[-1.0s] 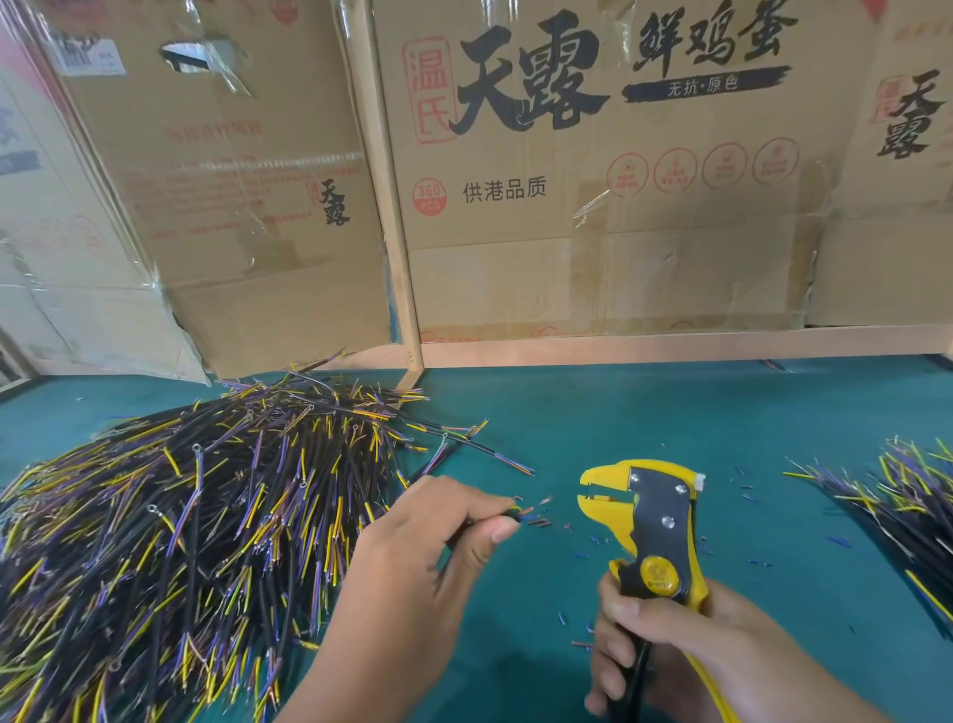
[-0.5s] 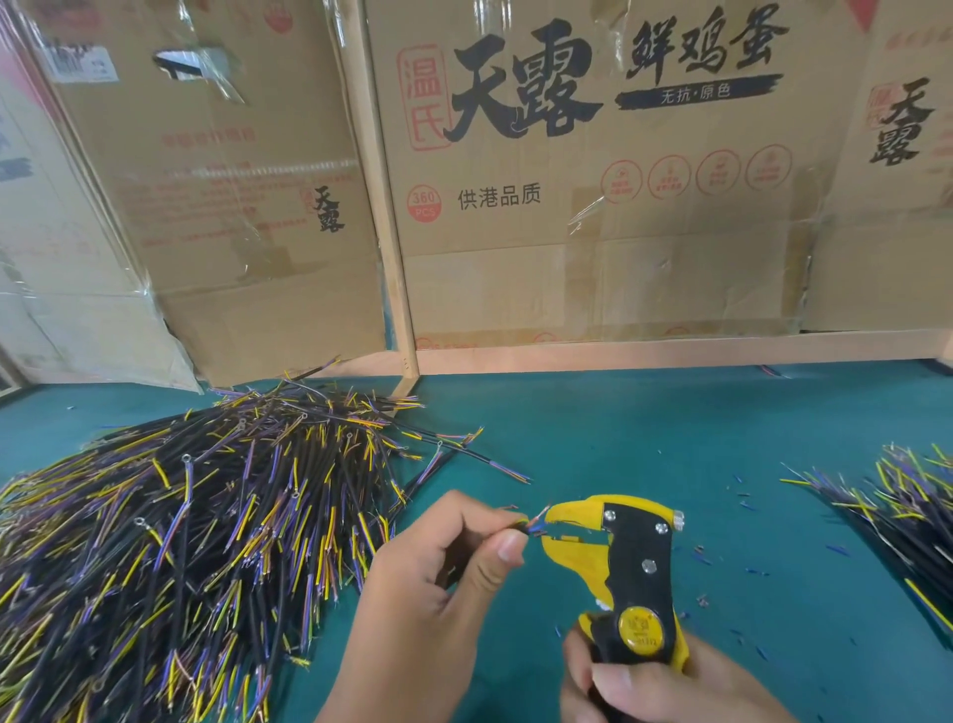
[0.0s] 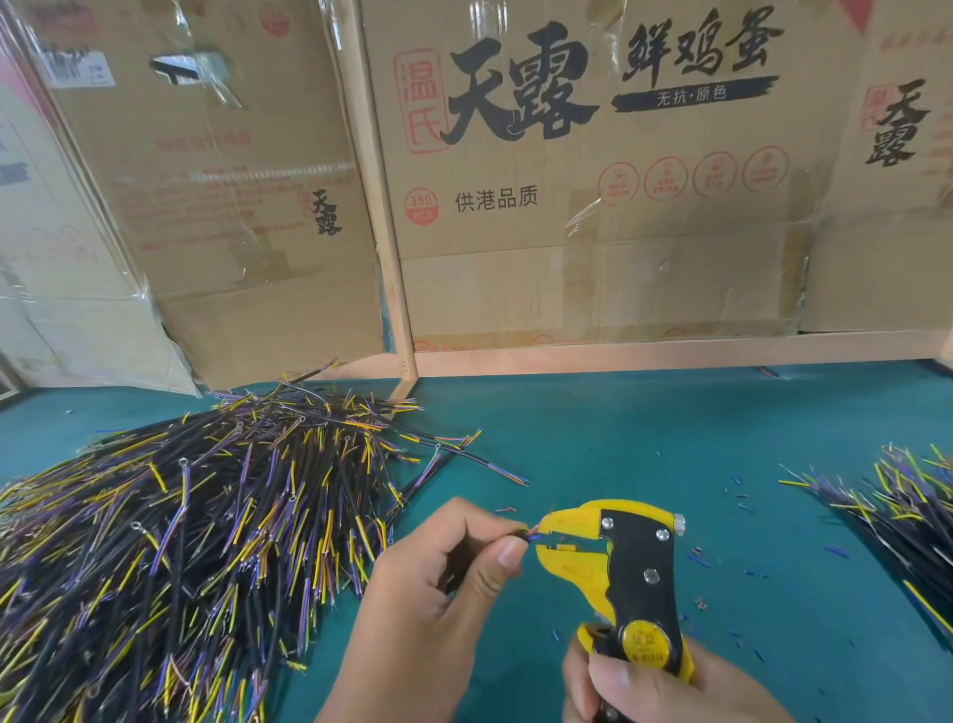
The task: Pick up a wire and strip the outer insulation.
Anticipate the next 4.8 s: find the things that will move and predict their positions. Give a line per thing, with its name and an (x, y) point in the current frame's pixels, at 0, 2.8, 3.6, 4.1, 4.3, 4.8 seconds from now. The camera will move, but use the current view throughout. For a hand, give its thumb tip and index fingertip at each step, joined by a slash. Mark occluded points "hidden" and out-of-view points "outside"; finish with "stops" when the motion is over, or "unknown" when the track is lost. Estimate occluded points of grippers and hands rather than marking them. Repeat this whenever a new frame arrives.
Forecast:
yellow and black wire stripper: hidden (668, 620) (650, 626) (641, 629) (638, 630) (649, 648)
black cable with ring terminal: hidden (465, 575) (427, 550) (456, 578) (457, 583) (465, 593)

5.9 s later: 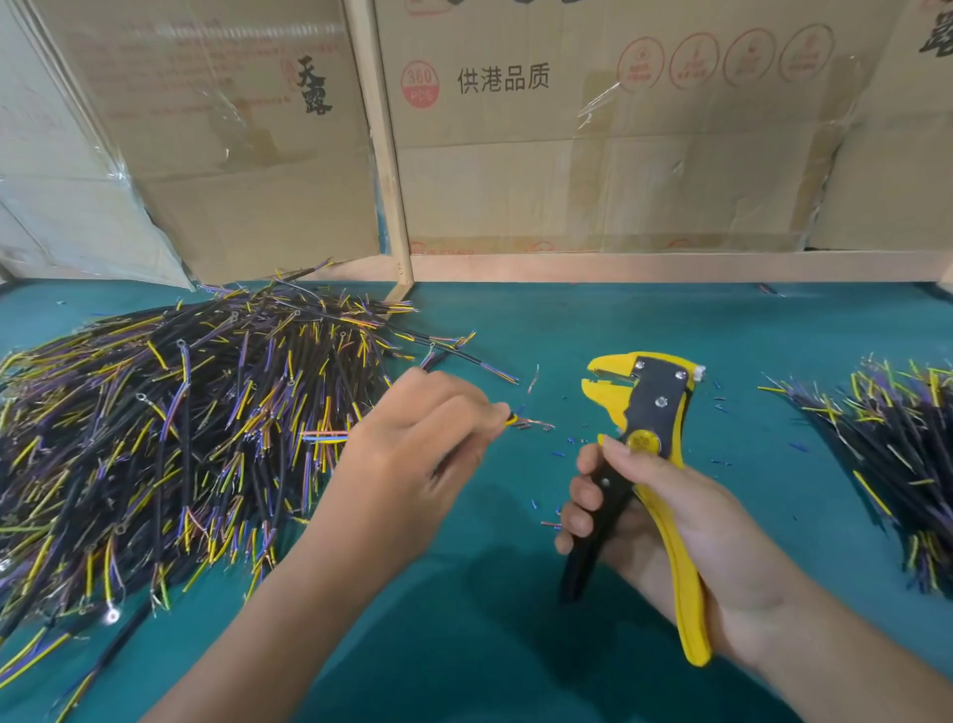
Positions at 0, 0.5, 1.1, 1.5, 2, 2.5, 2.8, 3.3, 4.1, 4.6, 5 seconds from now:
yellow and black wire stripper: (643, 455) (640, 467) (650, 459) (641, 464) (626, 472) (638, 475) (666, 444) (683, 430) (689, 431) (680, 436) (677, 437)
black cable with ring terminal: (439, 435) (455, 448) (544, 462) (519, 480) (515, 490) (478, 545) (454, 551) (466, 530) (484, 499) (640, 435) outside
left hand: (487, 416)/(486, 421) (523, 445)/(525, 447) (543, 463)/(534, 462) (559, 491)/(545, 462) (553, 482)/(546, 499) (537, 498)/(557, 532) (507, 452)/(552, 455) (481, 455)/(515, 438) (462, 415)/(483, 430) (653, 332)/(674, 356) (848, 345)/(818, 376)
right hand: (584, 448)/(567, 476) (569, 480)/(582, 500) (600, 460)/(592, 486) (590, 471)/(586, 503) (576, 494)/(580, 520) (584, 493)/(583, 514) (613, 449)/(609, 471) (624, 430)/(629, 441) (636, 422)/(636, 434) (629, 431)/(633, 440) unknown

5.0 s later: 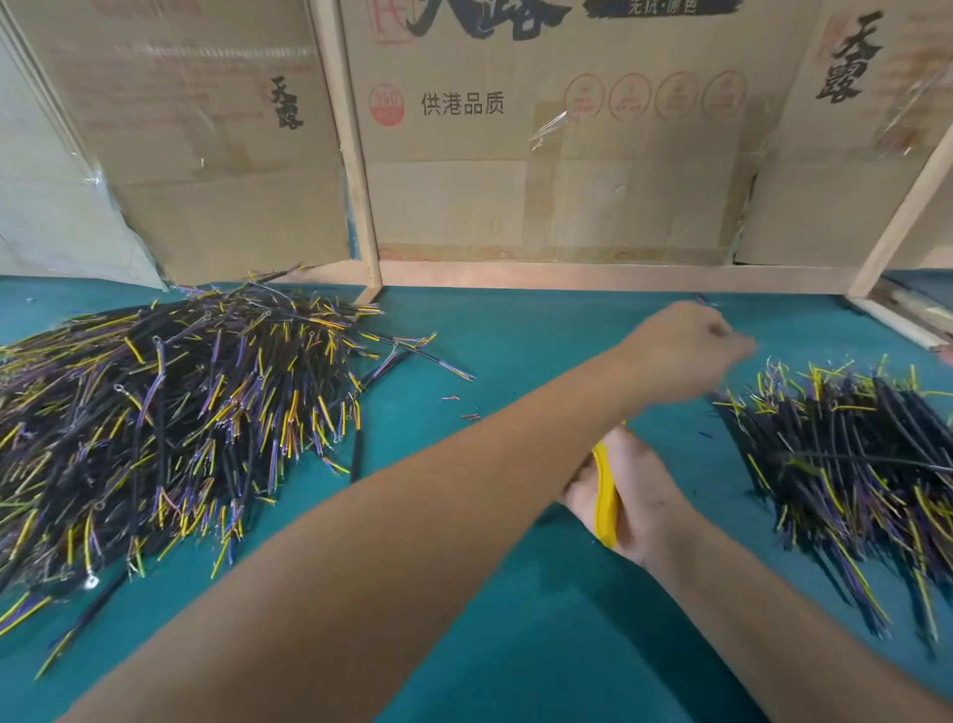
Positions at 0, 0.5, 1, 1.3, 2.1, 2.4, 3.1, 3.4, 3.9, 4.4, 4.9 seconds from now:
yellow and black wire stripper: (597, 424) (595, 425) (593, 426) (592, 424) (584, 425) (581, 423) (574, 420) (559, 428) (565, 425) stops
black cable with colored cores: (412, 350) (411, 348) (426, 331) (437, 319) (480, 489) (478, 480) (433, 409) (440, 411) (444, 414) (461, 437) (456, 442)
left hand: (730, 347)/(709, 372) (438, 372)/(447, 371) (433, 331)/(442, 323) (440, 259)/(420, 276) (487, 423)/(468, 413) (474, 403)/(461, 409) (388, 362)/(380, 386) (390, 361)/(382, 380) (391, 380)/(390, 387) (502, 434)/(510, 437) (497, 420)/(501, 441)

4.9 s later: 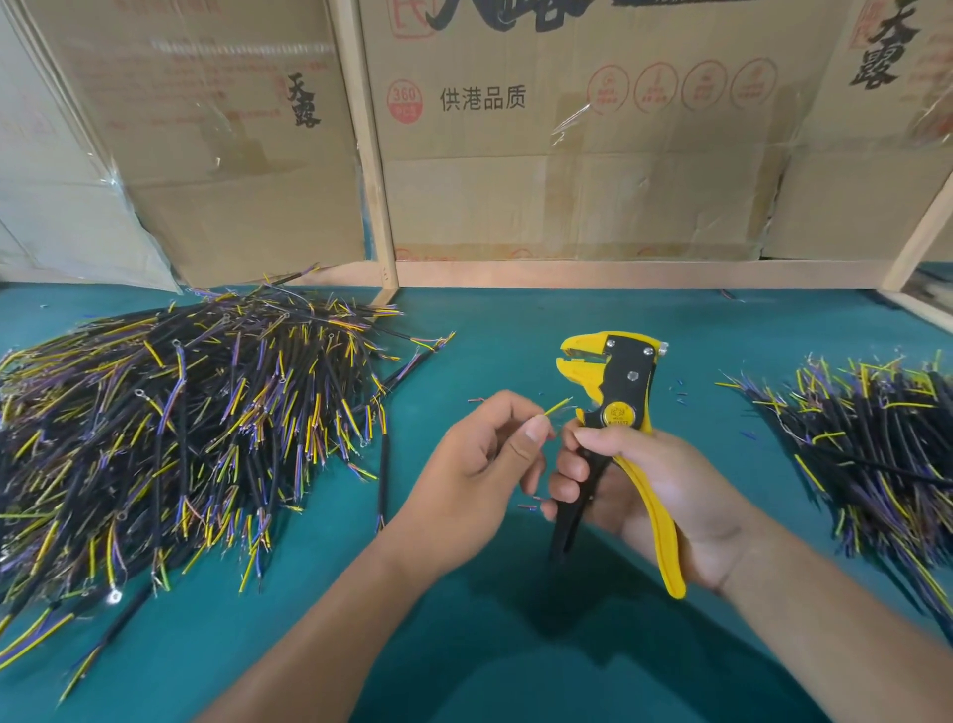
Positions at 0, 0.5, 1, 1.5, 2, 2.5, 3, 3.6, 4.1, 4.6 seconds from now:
yellow and black wire stripper: (618, 425) (607, 433) (604, 435) (617, 428) (625, 423) (596, 442) (591, 454) (593, 457) (584, 460) (583, 459)
black cable with colored cores: (499, 444) (504, 443) (518, 442) (516, 441) (508, 434) (472, 399) (482, 397) (486, 394) stops
left hand: (540, 421)/(543, 443) (535, 429)/(551, 417) (543, 437)/(560, 433) (532, 421)/(555, 422) (534, 419)/(537, 430) (496, 390)/(505, 393) (502, 387)/(509, 400) (501, 386)/(508, 399) stops
right hand: (564, 436)/(565, 452) (553, 445)/(558, 460) (550, 448)/(544, 456) (560, 438)/(565, 453) (569, 431)/(569, 444) (547, 462)/(554, 474) (537, 474)/(541, 494) (543, 457)/(533, 494) (534, 471)/(524, 491) (532, 477)/(524, 491)

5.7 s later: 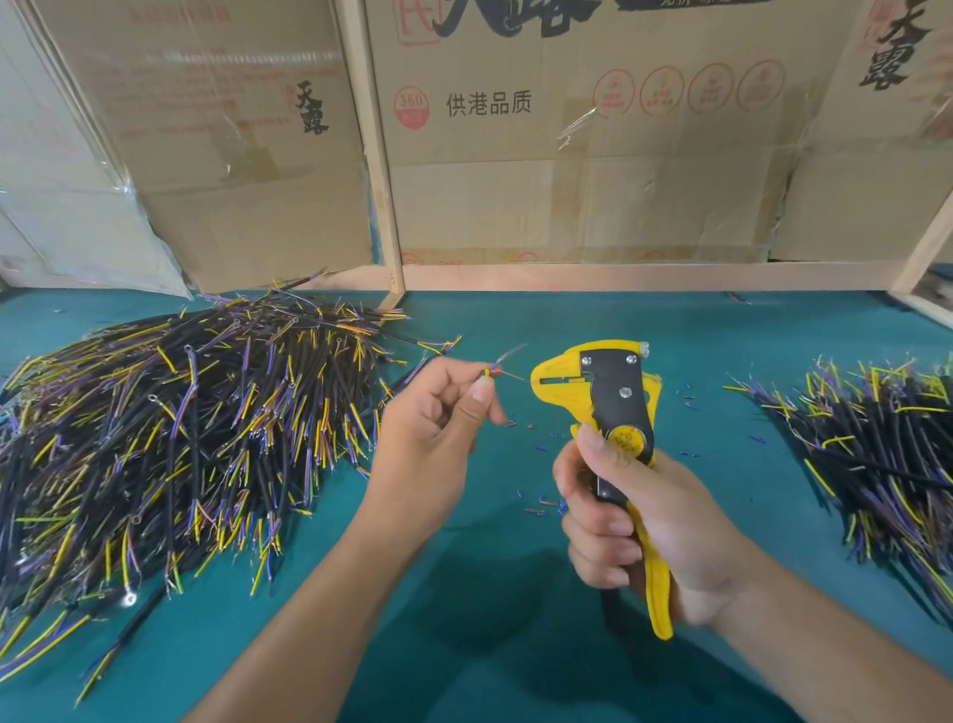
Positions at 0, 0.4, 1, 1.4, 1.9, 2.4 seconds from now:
yellow and black wire stripper: (625, 449) (607, 448) (589, 470) (587, 473) (603, 462) (634, 422)
black cable with colored cores: (476, 383) (453, 410) (468, 424) (475, 429) (475, 434) (475, 418)
left hand: (484, 379)/(498, 384) (500, 390)/(472, 430) (502, 419)/(481, 438) (507, 431)/(486, 439) (522, 442)/(495, 441) (517, 426)/(490, 433)
right hand: (578, 435)/(563, 494) (559, 447)/(512, 467) (545, 481)/(497, 503) (543, 491)/(500, 514) (560, 454)/(520, 506) (600, 404)/(545, 428)

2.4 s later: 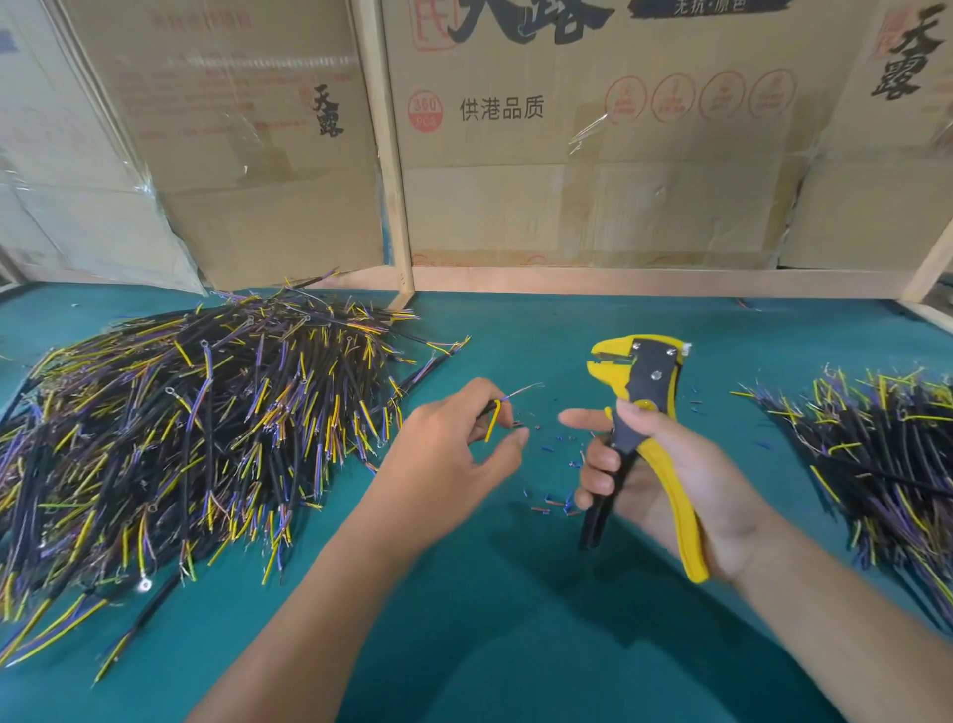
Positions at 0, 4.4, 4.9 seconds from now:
yellow and black wire stripper: (640, 423) (626, 470) (612, 446)
left hand: (525, 424)/(499, 430) (818, 308)/(792, 341) (423, 434)/(389, 462)
right hand: (607, 405)/(552, 427) (592, 422)/(557, 453) (589, 421)/(544, 454)

